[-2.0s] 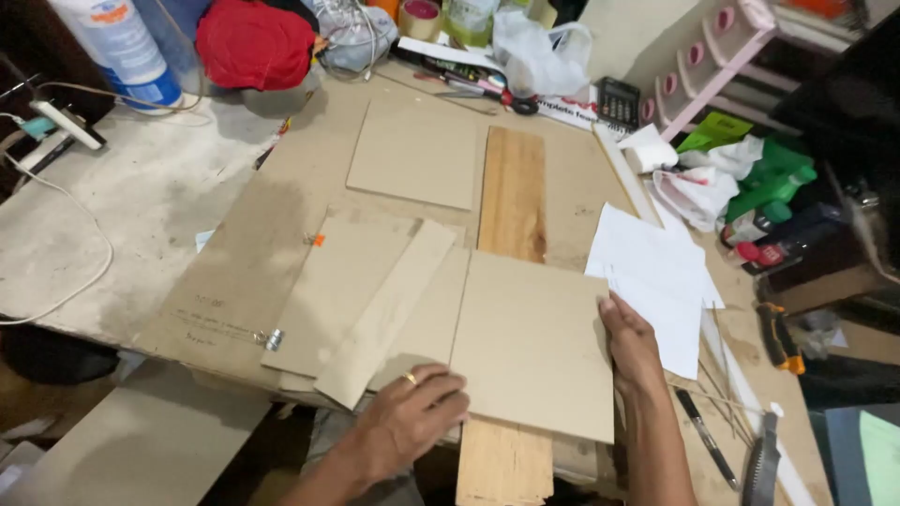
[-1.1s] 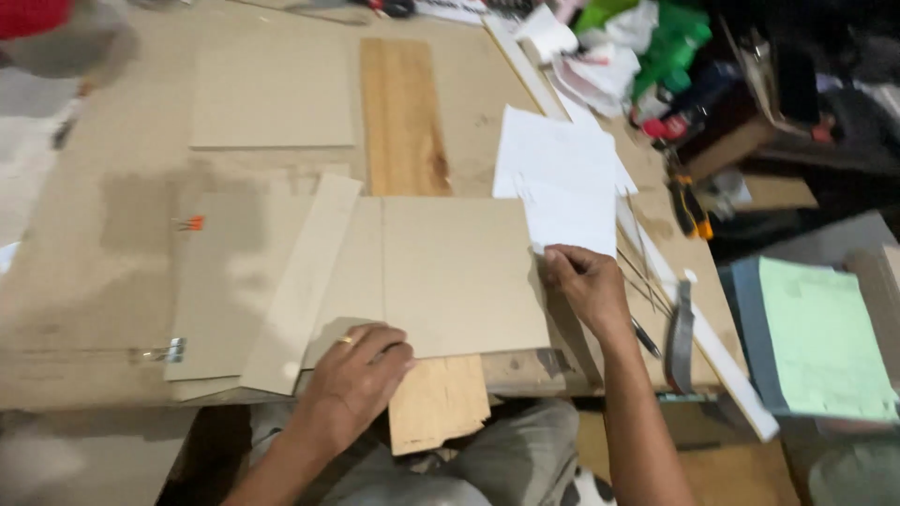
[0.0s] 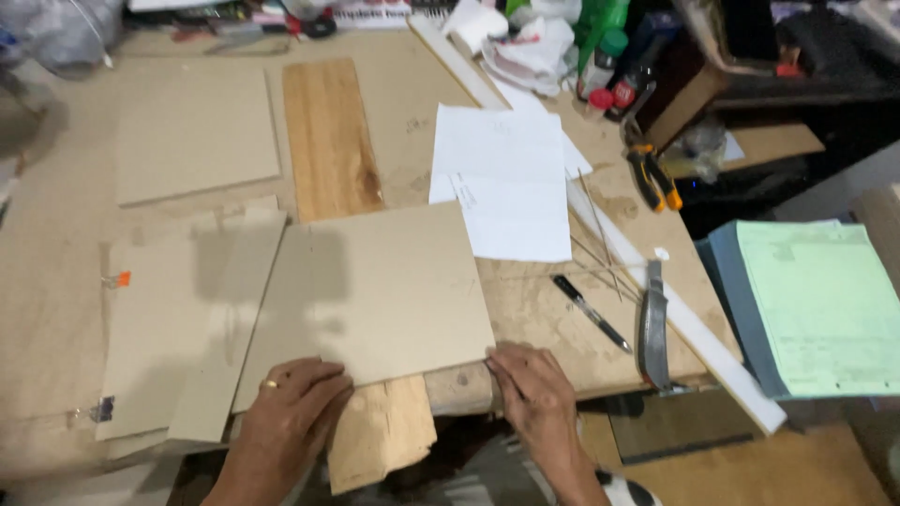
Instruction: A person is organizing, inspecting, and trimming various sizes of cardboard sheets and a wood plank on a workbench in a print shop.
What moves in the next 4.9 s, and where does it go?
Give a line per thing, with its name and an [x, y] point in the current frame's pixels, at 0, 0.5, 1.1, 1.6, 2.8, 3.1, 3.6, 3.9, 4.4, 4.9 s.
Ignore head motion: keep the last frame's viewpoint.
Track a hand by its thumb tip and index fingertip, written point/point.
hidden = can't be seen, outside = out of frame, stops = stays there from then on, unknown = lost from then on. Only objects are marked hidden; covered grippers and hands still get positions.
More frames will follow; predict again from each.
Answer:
square cardboard sheet: [394, 292] [391, 293] [401, 295] [411, 305] [407, 298] [401, 293] [403, 308] [396, 308] [401, 297] [401, 294]
left hand: [348, 402]/[349, 381] [335, 404]/[343, 382] [339, 396]/[339, 382] [477, 236]/[451, 213] [444, 255]/[453, 214] [437, 258]/[450, 225] [448, 279]/[455, 223] [440, 278]/[442, 228] stops
right hand: [489, 367]/[490, 351] [500, 365]/[492, 350] [508, 362]/[491, 351] [485, 362]/[488, 356] [462, 369]/[452, 354] [471, 368]/[450, 352] [466, 365]/[469, 344] [482, 371]/[488, 355] [494, 368]/[490, 347] [500, 364]/[510, 339]

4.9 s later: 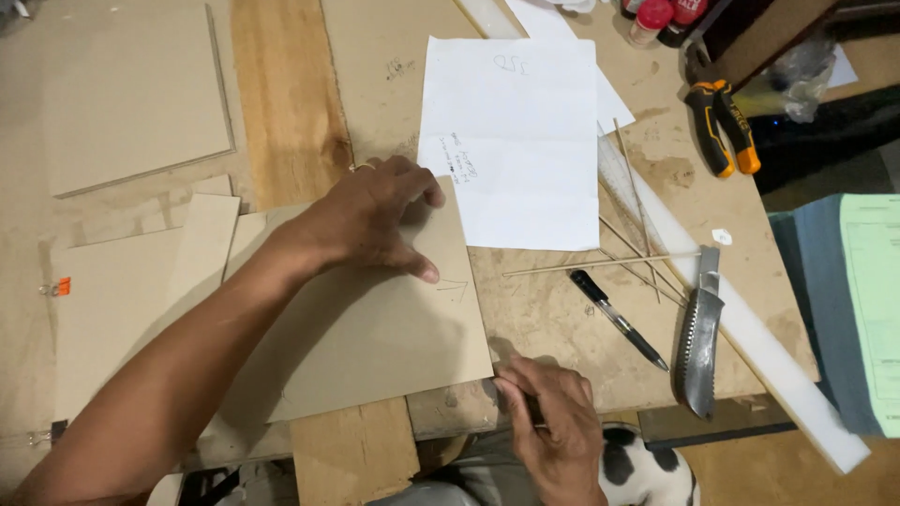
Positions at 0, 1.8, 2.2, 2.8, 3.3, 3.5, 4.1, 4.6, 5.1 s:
square cardboard sheet: [377, 302] [413, 334] [410, 307] [388, 298] [409, 298] [433, 292] [417, 290] [410, 293] [384, 303]
cardboard stack with binder clips: [124, 302] [124, 302] [124, 302] [124, 302] [124, 302] [148, 331] [155, 313] [149, 308] [144, 307]
left hand: [428, 285]/[432, 213] [463, 212]/[451, 202] [448, 246]/[452, 202] [401, 250]/[440, 211] [415, 251]/[448, 204] [429, 245]/[466, 195] [343, 351]/[338, 274] [340, 311]/[336, 225] [354, 290]/[360, 204]
right hand: [499, 385]/[511, 359] [488, 384]/[496, 367] [521, 355]/[518, 353] [474, 319]/[491, 289] [475, 307]/[494, 259] [495, 303]/[518, 252] [506, 297]/[515, 257] [493, 304]/[505, 262] [345, 430]/[338, 417]

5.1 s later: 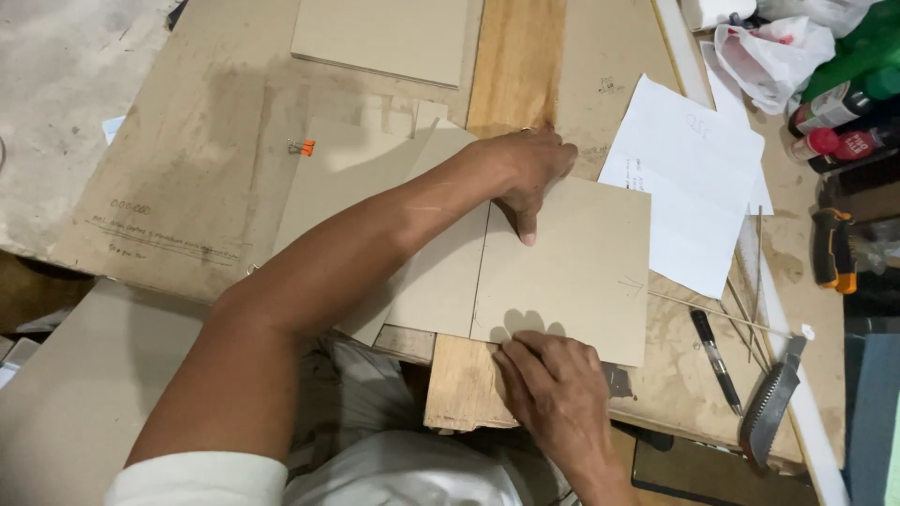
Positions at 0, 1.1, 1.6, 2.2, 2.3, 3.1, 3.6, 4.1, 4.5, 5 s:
square cardboard sheet: [565, 267] [583, 267] [595, 269] [608, 269] [605, 269] [586, 270] [617, 264] [620, 220] [625, 198] [590, 219]
cardboard stack with binder clips: [345, 183] [366, 167] stops
left hand: [525, 246]/[552, 179] [526, 241]/[559, 197] [534, 240]/[576, 207] [529, 240]/[562, 200] [530, 244]/[557, 196] [466, 316]/[518, 204] [450, 327]/[516, 210] [451, 343]/[511, 221] [466, 333]/[520, 222] [470, 327]/[510, 223]
right hand: [498, 356]/[506, 342] [564, 372]/[553, 344] [626, 370]/[634, 354] [652, 383]/[660, 361] [664, 395]/[658, 372] [656, 402]/[651, 371] [625, 339]/[633, 314] [643, 263]/[639, 254] [639, 231]/[634, 229] [647, 329]/[635, 320]

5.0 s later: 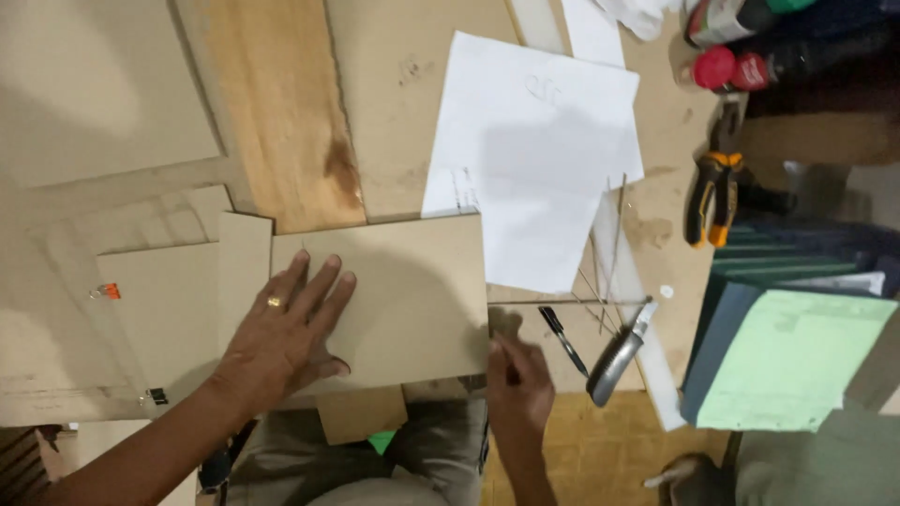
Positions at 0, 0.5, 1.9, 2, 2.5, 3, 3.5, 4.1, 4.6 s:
narrow cardboard strip: [242, 281] [242, 281] [242, 281] [242, 281] [242, 281] [242, 281] [216, 289] [260, 306] [277, 319]
left hand: [346, 375]/[350, 282] [344, 377]/[346, 280] [339, 375]/[348, 280] [342, 379]/[349, 283] [347, 369]/[350, 276] [343, 373]/[341, 275] [317, 366]/[303, 278] [291, 353]/[243, 295] [277, 345]/[268, 283]
right hand: [495, 350]/[491, 336] [487, 386]/[496, 367] [485, 376]/[490, 364] [485, 378]/[490, 364] [465, 334]/[495, 311] [364, 329]/[393, 277] [326, 356]/[318, 280] [287, 376]/[272, 277] [296, 371]/[273, 275]

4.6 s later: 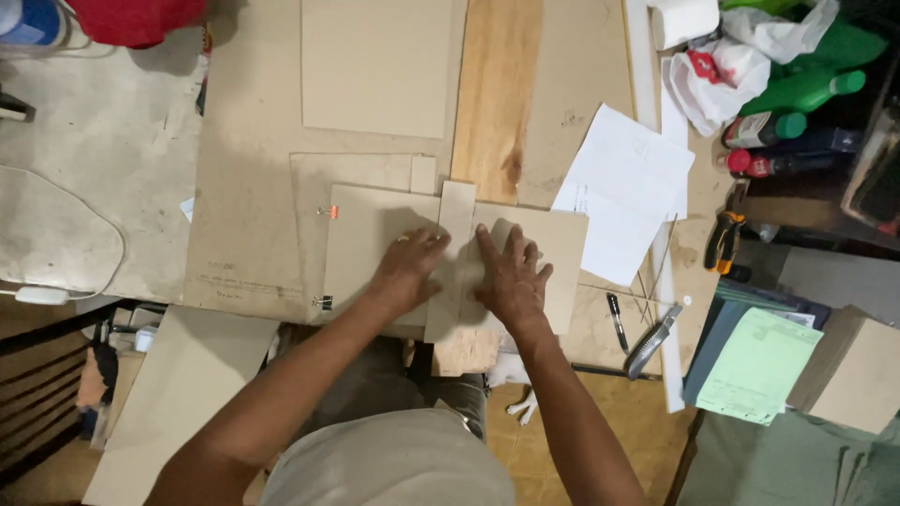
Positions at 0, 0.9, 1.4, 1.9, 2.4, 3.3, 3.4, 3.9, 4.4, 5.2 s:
square cardboard sheet: [548, 278] [548, 278] [548, 278] [548, 278] [548, 278] [548, 278] [548, 278] [548, 278] [521, 263] [523, 266]
narrow cardboard strip: [450, 263] [449, 263] [448, 261] [449, 257] [450, 262] [456, 265] [458, 265] [438, 258] [426, 262] [402, 262]
left hand: [436, 285]/[451, 236] [447, 311]/[472, 245] [465, 298]/[471, 237] [458, 296]/[442, 254] [443, 302]/[461, 242] [459, 320]/[485, 233] [461, 321]/[488, 233] [455, 317]/[479, 231] [450, 316]/[473, 230] [422, 321]/[440, 232]
right hand: [477, 295]/[480, 227] [476, 295]/[480, 229] [479, 298]/[482, 231] [479, 296]/[485, 231] [481, 299]/[488, 231] [482, 299]/[491, 233] [486, 296]/[492, 233] [556, 309]/[572, 289] [573, 343]/[566, 333] [575, 299]/[580, 292]

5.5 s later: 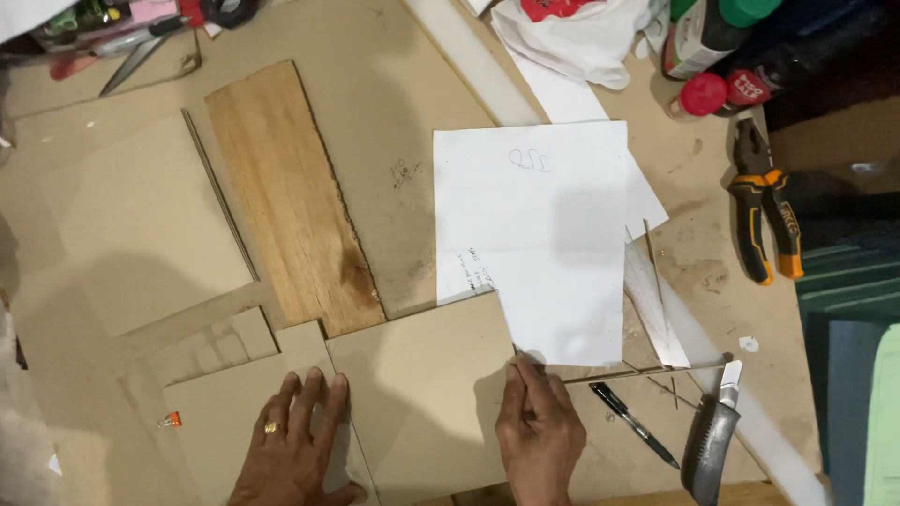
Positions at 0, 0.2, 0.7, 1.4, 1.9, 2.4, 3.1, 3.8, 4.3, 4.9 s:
square cardboard sheet: [425, 405] [421, 406] [423, 403] [434, 393] [426, 406] [466, 394] [480, 389] stops
narrow cardboard strip: [323, 422] [326, 425] [327, 429] [314, 442] [312, 448] [322, 443] [314, 456] [301, 459] [308, 447] [309, 447]
gray utility knife: [713, 436] [713, 436] [713, 436] [713, 436] [713, 436] [713, 436] [724, 477] [337, 399] [322, 389] [315, 389]
left hand: [363, 495]/[339, 383] [364, 498]/[336, 386] [357, 496]/[332, 381] outside/[313, 392] outside/[311, 396] outside/[319, 390] outside/[308, 398] outside/[300, 399] outside/[307, 395] outside/[299, 408]
right hand: [514, 375]/[516, 361] [504, 349]/[503, 333] [518, 421]/[520, 398] [520, 420]/[531, 394] [528, 436]/[527, 402] [560, 394]/[573, 386] [697, 490]/[732, 451] [328, 430]/[347, 382] [318, 419]/[330, 364] [303, 419]/[311, 362]

